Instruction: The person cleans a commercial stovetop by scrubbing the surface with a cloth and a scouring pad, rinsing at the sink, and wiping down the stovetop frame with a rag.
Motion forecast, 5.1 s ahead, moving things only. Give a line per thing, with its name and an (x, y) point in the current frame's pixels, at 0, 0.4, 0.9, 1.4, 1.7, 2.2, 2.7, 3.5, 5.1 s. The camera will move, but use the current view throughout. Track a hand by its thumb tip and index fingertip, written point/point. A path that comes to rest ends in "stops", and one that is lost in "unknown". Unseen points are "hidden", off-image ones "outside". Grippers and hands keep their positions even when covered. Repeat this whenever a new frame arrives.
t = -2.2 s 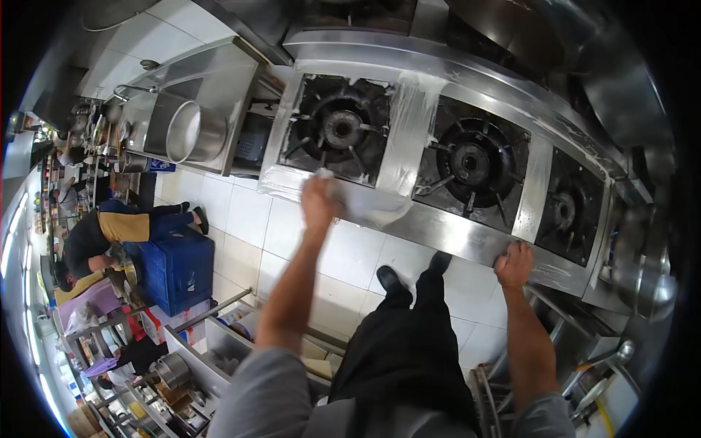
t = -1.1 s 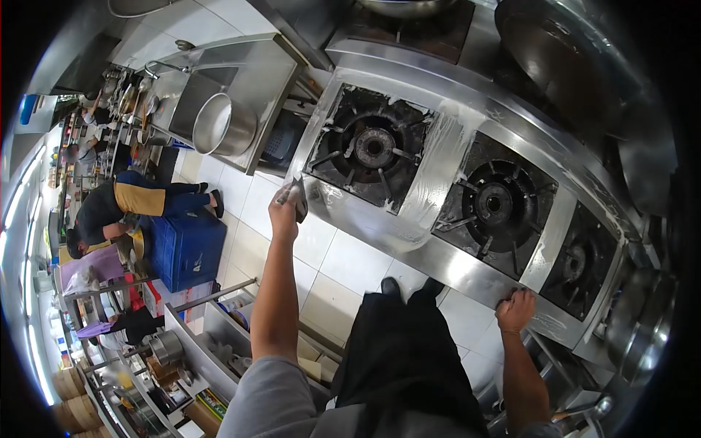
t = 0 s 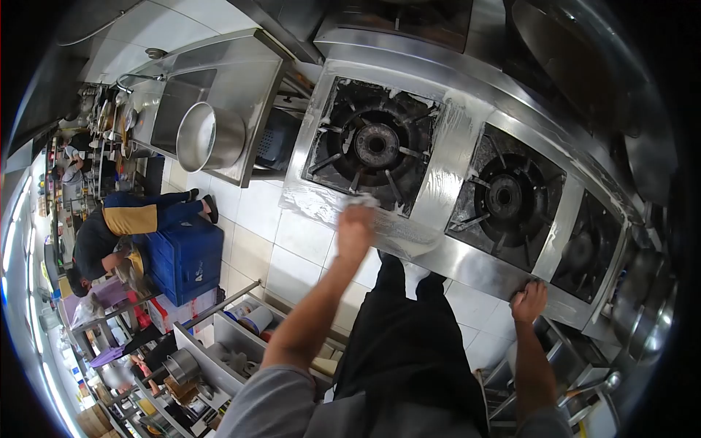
green scouring pad: (364, 205) (393, 223) (289, 164) (298, 140) (314, 103) (337, 65) (417, 88) (357, 63) (577, 165)
left hand: (370, 224)/(378, 212) (398, 240)/(399, 235) (293, 182)/(301, 168) (299, 154)/(309, 143) (313, 124)/(321, 114) (334, 82)/(344, 73) (413, 102)/(428, 89) (358, 73)/(366, 61) (576, 172)/(567, 161)

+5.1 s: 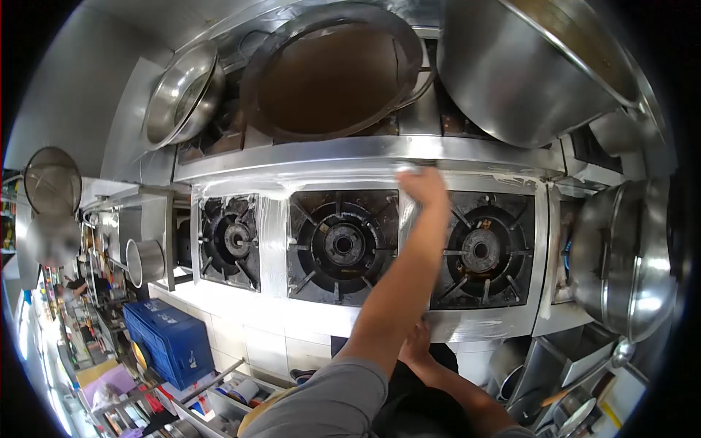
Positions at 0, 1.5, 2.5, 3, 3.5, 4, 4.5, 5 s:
green scouring pad: (414, 172) (425, 229) (418, 292) (384, 325) (333, 303) (316, 312) (379, 306) (360, 299)
tan rag: hidden hidden (485, 355) hidden hidden hidden (500, 394) (497, 402)
left hand: (414, 181)/(399, 175) (422, 252)/(429, 244) (418, 313)/(422, 302) (382, 346)/(380, 335) (339, 329)/(337, 320) (323, 335)/(324, 330) (383, 331)/(385, 325) (364, 319)/(365, 315)
right hand: (393, 333)/(397, 330) (392, 333)/(397, 329) (505, 350)/(501, 351) (494, 348)/(491, 348) (456, 346)/(461, 346) (491, 364)/(494, 365) (506, 379)/(506, 380) (507, 386)/(507, 387)

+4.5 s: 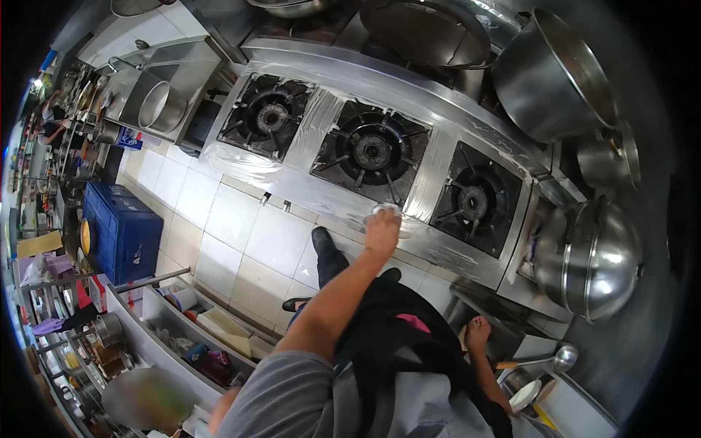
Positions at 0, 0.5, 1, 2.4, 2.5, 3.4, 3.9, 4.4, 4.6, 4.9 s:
green scouring pad: (386, 211) (369, 201) (356, 222) (450, 266) (449, 259) (442, 244) (459, 249) stops
dark gray abrasive sheet: hidden hidden hidden (472, 273) (469, 265) (453, 247) (454, 268) (459, 266) (462, 268) (470, 274)
tan rag: (464, 337) (461, 346) hidden (479, 302) (473, 292) (468, 282) (467, 298) (473, 307) (472, 308) (471, 316)
left hand: (390, 226)/(393, 222) (374, 213)/(375, 211) (356, 237)/(363, 230) (466, 268)/(474, 256) (464, 263)/(471, 251) (446, 246)/(450, 232) (449, 256)/(451, 248) (450, 251)/(450, 248) (455, 251)/(455, 249) (464, 262)/(469, 257)
right hand: (472, 323)/(471, 325) (473, 330)/(472, 332) (466, 338)/(465, 340) (488, 276)/(493, 270) (481, 267)/(487, 265) (468, 254)/(472, 242) (467, 265)/(457, 264) (476, 274)/(466, 272) (476, 275)/(468, 274) (470, 286)/(470, 279)

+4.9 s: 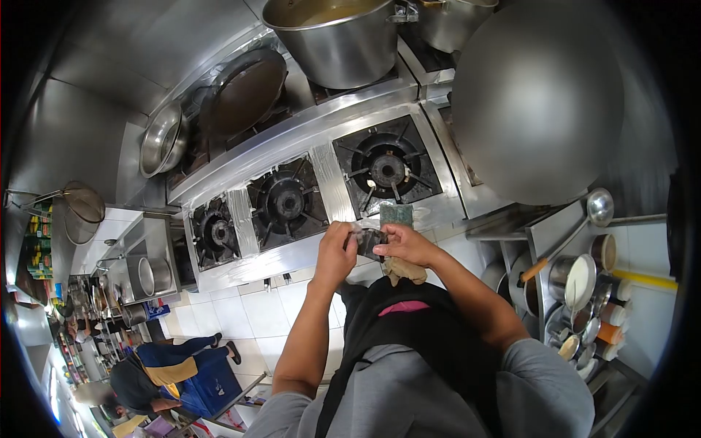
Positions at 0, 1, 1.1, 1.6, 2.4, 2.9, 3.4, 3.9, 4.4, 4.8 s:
dark gray abrasive sheet: (369, 241) (363, 258) (363, 256) (354, 256) (318, 239) (308, 243) (256, 259) (247, 265) (229, 268) (221, 271)
tan rag: (404, 270) (407, 271) (405, 272) (385, 283) (389, 274) (412, 288) (434, 290) (429, 286) (393, 292) (381, 300)
left hand: (353, 238)/(353, 231) (358, 261)/(356, 253) (359, 264)/(356, 253) (355, 256)/(353, 249) (317, 243)/(319, 234) (310, 249)/(315, 239) (264, 260)/(263, 250) (248, 266)/(248, 261) (232, 268)/(232, 263) (224, 274)/(226, 269)
right hand: (376, 250)/(377, 243) (378, 249)/(379, 241) (376, 252)/(378, 246) (361, 263)/(363, 250) (365, 257)/(368, 248) (392, 269)/(394, 265) (417, 270)/(418, 268) (411, 267)/(413, 266) (378, 274)/(382, 274) (368, 278)/(374, 278)

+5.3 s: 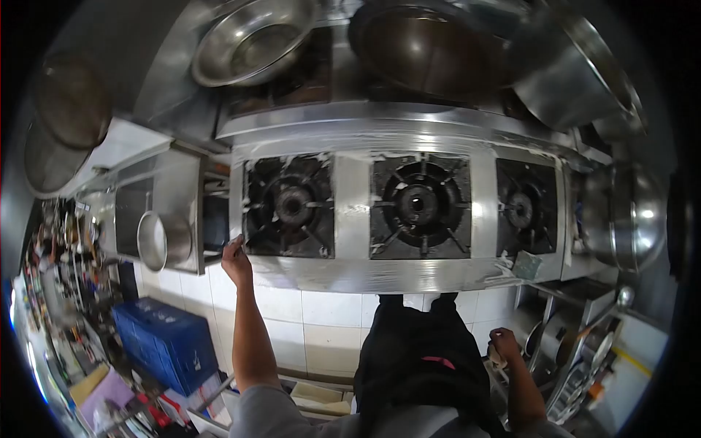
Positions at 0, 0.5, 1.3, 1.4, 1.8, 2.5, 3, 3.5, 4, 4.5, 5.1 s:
dark gray abrasive sheet: (235, 243) (352, 140) (562, 157) (551, 151) (561, 154) (547, 157) (545, 158) (543, 158) (541, 159) (527, 159) (526, 160)
tan rag: (495, 353) (489, 365) hidden hidden hidden (476, 377) (460, 383) (483, 374) (478, 376) (487, 366) (485, 367)
left hand: (238, 248)/(242, 238) (351, 148)/(356, 143) (562, 167)/(559, 166) (552, 164)/(548, 163) (560, 165)/(556, 163) (549, 166)/(548, 162) (550, 160)/(549, 157) (562, 165)/(559, 160) (543, 159)/(540, 157) (528, 161)/(527, 159) (524, 162)/(528, 160)
right hand: (493, 333)/(493, 333) (490, 345)/(489, 346) (494, 366)/(490, 367) (491, 368)/(489, 367) (488, 365)/(485, 365) (484, 371)/(480, 370) (471, 372)/(466, 371) (491, 364)/(487, 363) (487, 364)/(483, 363) (496, 358)/(494, 356) (493, 356)/(489, 356)

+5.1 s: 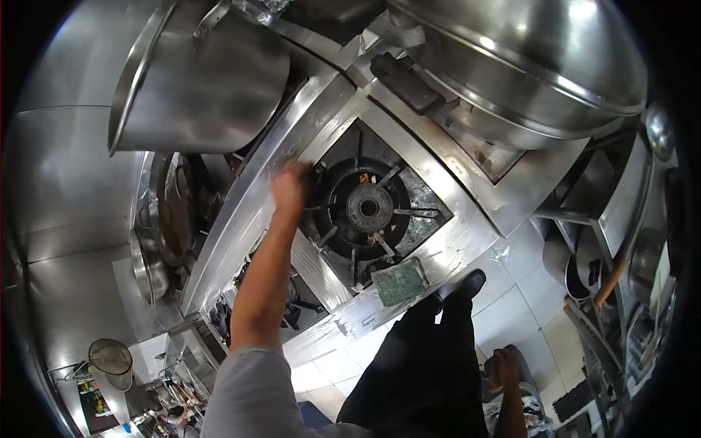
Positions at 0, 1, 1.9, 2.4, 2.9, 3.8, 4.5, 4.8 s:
green scouring pad: (399, 281) (399, 281) (399, 281) (399, 281) (399, 281) (406, 282) (392, 286) (376, 292)
dark gray abrasive sheet: (302, 171) (331, 132) (317, 147) (268, 234) (359, 327) (438, 292) (387, 306) (370, 308)
tan rag: (491, 372) (493, 373) (492, 381) (491, 367) (399, 374) (477, 333) (422, 348) (423, 351)
left hand: (303, 177)/(307, 167) (342, 133)/(338, 124) (316, 149)/(322, 141) (273, 236)/(270, 226) (355, 327)/(351, 315) (395, 300)/(382, 282) (374, 321)/(382, 307) (376, 324)/(355, 307)
right hand: (497, 355)/(496, 354) (502, 356)/(501, 355) (503, 358)/(501, 357) (490, 342)/(486, 340) (377, 338)/(371, 316) (456, 299)/(449, 293) (404, 311)/(408, 317) (402, 317)/(404, 308)

